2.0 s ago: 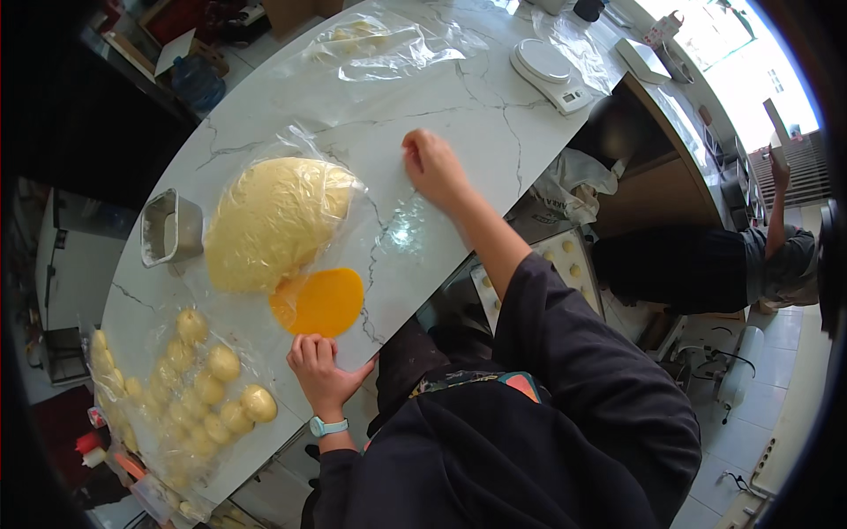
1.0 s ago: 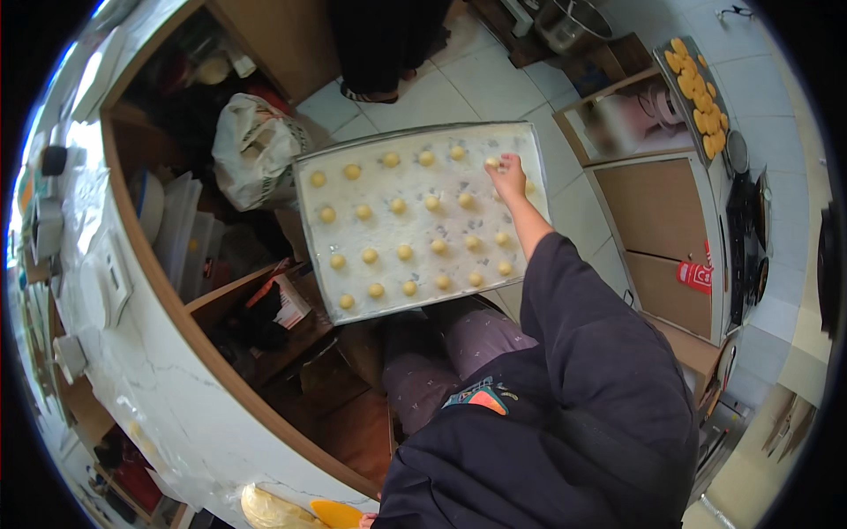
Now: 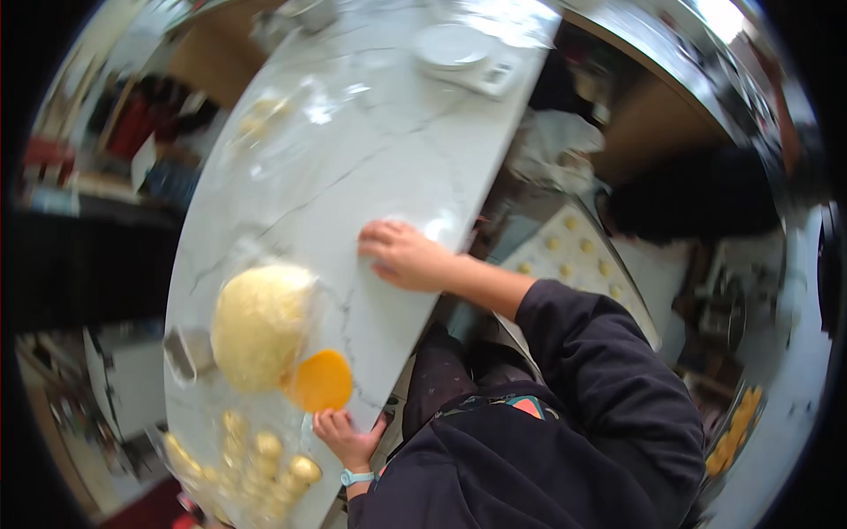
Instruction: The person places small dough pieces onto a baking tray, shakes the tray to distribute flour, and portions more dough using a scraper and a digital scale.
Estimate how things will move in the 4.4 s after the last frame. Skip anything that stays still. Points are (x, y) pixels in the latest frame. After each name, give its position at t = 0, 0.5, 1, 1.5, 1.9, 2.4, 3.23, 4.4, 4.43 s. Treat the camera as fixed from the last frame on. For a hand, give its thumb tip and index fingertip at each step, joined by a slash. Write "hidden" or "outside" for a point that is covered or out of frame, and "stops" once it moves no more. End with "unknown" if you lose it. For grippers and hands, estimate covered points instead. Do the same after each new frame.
small dough ball: hidden hidden hidden (363, 278) hidden hidden (361, 293) (390, 263) (404, 263)
left hand: (380, 416)/(348, 418) (350, 425)/(334, 427) (350, 426)/(338, 428) (367, 432)/(336, 434) (369, 435)/(339, 437) (368, 438)/(339, 442) (372, 437)/(343, 441) (381, 424)/(350, 426) (381, 423)/(350, 424)
right hand: (377, 265)/(361, 248) (223, 191)/(218, 166) (249, 192)/(248, 179) (346, 247)/(349, 233) (335, 269)/(333, 259) (349, 294)/(350, 286) (367, 298)/(350, 285) (399, 278)/(384, 236) (407, 279)/(392, 237)

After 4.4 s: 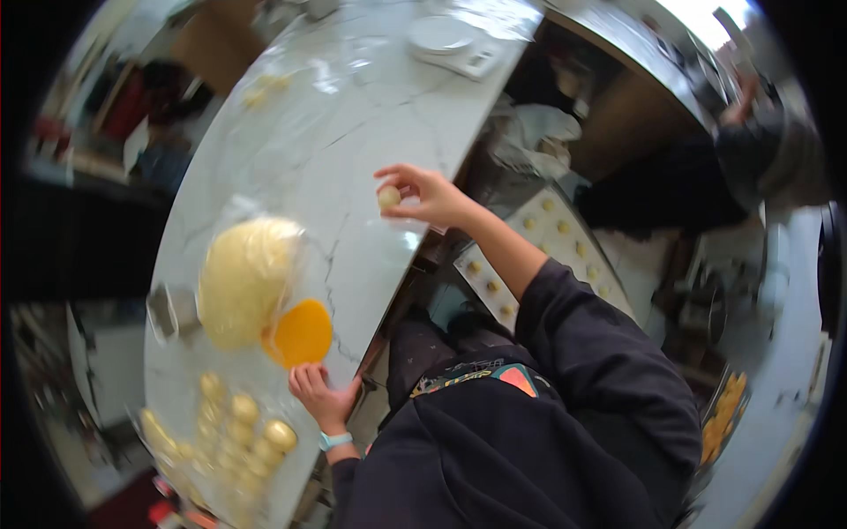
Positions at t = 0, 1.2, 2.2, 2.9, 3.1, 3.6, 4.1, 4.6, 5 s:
small dough ball: (388, 197) (640, 307) stops
baking tray with dough balls: (545, 245) (601, 277) (572, 271) (517, 389) (503, 419) (456, 512) (424, 528) (382, 492) (369, 473)
left hand: (356, 374)/(324, 372) (502, 236)/(499, 226) (477, 228)/(469, 236) (434, 438)/(426, 430) (439, 482)/(434, 476) outside outside (439, 517)/(442, 507) (426, 498)/(427, 487)
right hand: (389, 212)/(378, 176) (627, 338)/(631, 341) (627, 356)/(627, 358) (631, 354)/(632, 352) (612, 351)/(613, 347) (476, 433)/(478, 428) (380, 480)/(380, 475) (336, 451)/(335, 447) (325, 433)/(319, 429)

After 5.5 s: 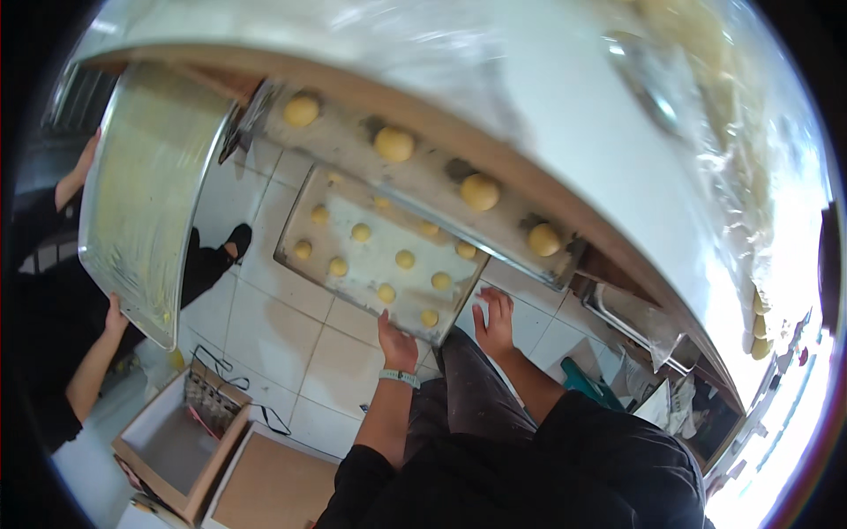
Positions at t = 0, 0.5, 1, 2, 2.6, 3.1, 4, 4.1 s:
baking tray with dough balls: (381, 251) (395, 224) (408, 197) stops
floured baking tray: (654, 407) (654, 407) (654, 407) (654, 407) (654, 407) (654, 407) (603, 480) (599, 487)
clear plastic sheet: hidden hidden (612, 262) (638, 422) (618, 357) (643, 313) hidden hidden
left hand: (383, 309)/(395, 300) (404, 210)/(418, 205) (481, 321)/(472, 308) (624, 491)/(624, 487) (597, 403)/(595, 396) (581, 372)/(598, 354) (638, 420)/(641, 398) (637, 419)/(623, 405)
right hand: (474, 308)/(478, 294) (531, 350)/(534, 342) (490, 452)/(494, 450) (618, 492)/(615, 469) (567, 470)/(564, 460) (549, 483)/(536, 473) (520, 526)/(509, 519) outside/(508, 527)

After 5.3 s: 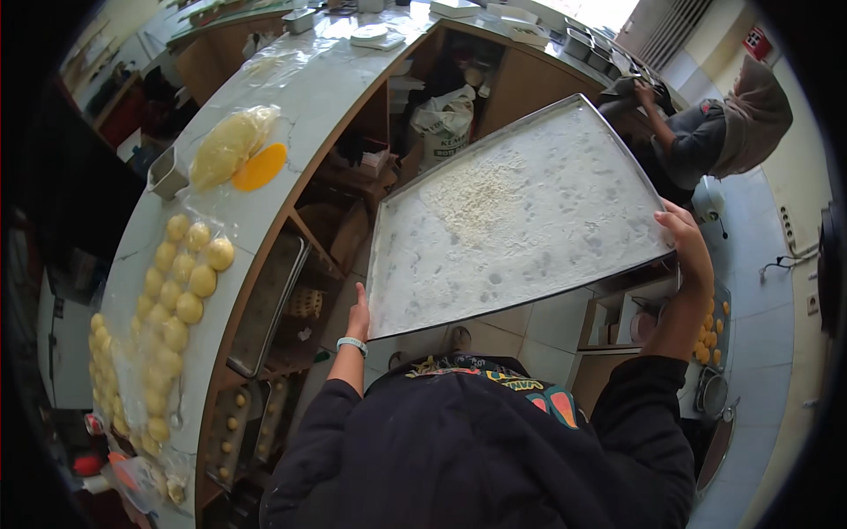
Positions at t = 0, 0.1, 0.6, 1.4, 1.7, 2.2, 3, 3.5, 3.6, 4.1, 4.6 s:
floured baking tray: (516, 222) (512, 219) (512, 203) (469, 191) (398, 177) (333, 232) (433, 267) (494, 236) (501, 240) (530, 223) (455, 239)
left hand: (357, 283)/(373, 304) (356, 282)/(369, 302) (371, 257)/(386, 259) (379, 174)/(361, 201) (322, 129)/(309, 141) (188, 225)/(194, 236) (281, 311)/(292, 320) (361, 296)/(355, 304) (362, 313)/(358, 325) (366, 351)/(372, 354) (294, 411)/(307, 408)
right hand: (661, 213)/(647, 199) (664, 221)/(651, 204) (664, 269)/(651, 266) (581, 289)/(566, 287) (520, 272)/(504, 277) (508, 253)/(495, 264) (619, 227)/(610, 234) (665, 183)/(660, 187) (669, 190)/(662, 191) (728, 168)/(708, 163) (714, 161)/(706, 174)

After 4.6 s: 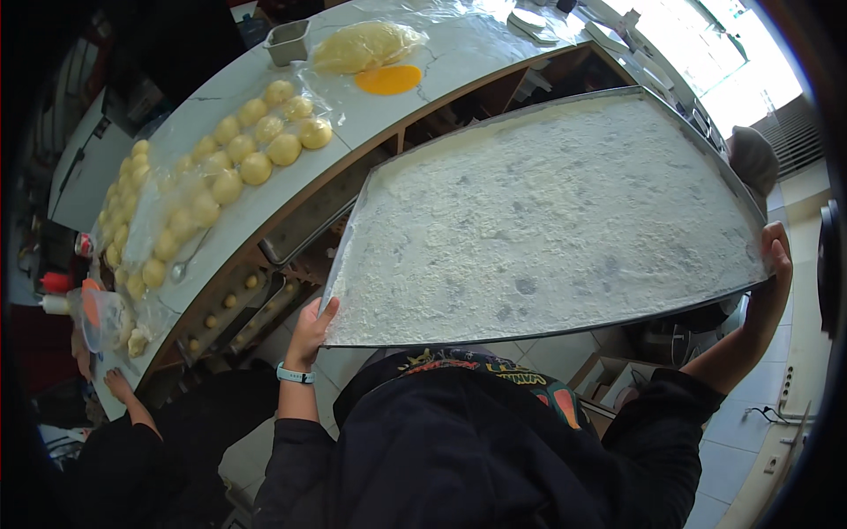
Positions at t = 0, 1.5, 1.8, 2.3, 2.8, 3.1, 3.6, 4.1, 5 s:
floured baking tray: (543, 225) (483, 226) (475, 232) (440, 254) (448, 226) (441, 239) (444, 247) (452, 265) (445, 263)
left hand: (335, 298)/(345, 303) (273, 293)/(283, 296) (273, 297)/(284, 300) (256, 314)/(268, 318) (264, 301)/(274, 310) (266, 304)/(276, 315) (274, 299)/(285, 304) (266, 301)/(280, 307) (258, 301)/(272, 312)

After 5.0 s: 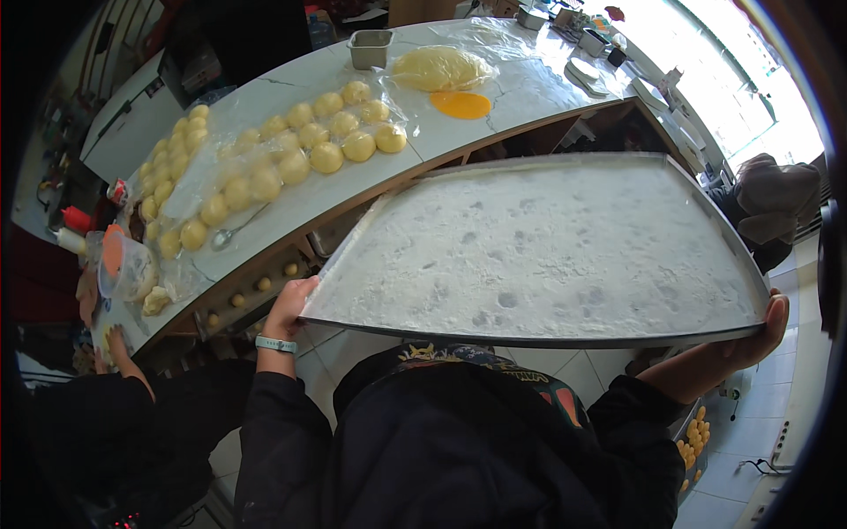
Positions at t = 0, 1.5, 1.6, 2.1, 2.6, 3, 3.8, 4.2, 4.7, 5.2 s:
floured baking tray: (543, 251) (581, 274) (581, 268) (589, 237) (575, 223) (588, 211) (595, 279) (587, 248) (592, 247) (595, 229)
left hand: (316, 276)/(327, 291) (443, 262)/(441, 277) (468, 245)/(459, 259) (507, 183)/(500, 187) (441, 182)/(434, 192) (442, 197)/(436, 199) (526, 216)/(514, 226) (543, 191)/(532, 196) (556, 197)/(546, 199) (561, 185)/(556, 179)
right hand: (781, 303)/(763, 312) (709, 383)/(706, 372) (670, 400)/(661, 387) (598, 384)/(591, 375) (627, 363)/(612, 356) (674, 353)/(660, 350) (631, 402)/(616, 410) (614, 349)/(600, 354) (612, 333)/(604, 342) (608, 261)/(604, 267)

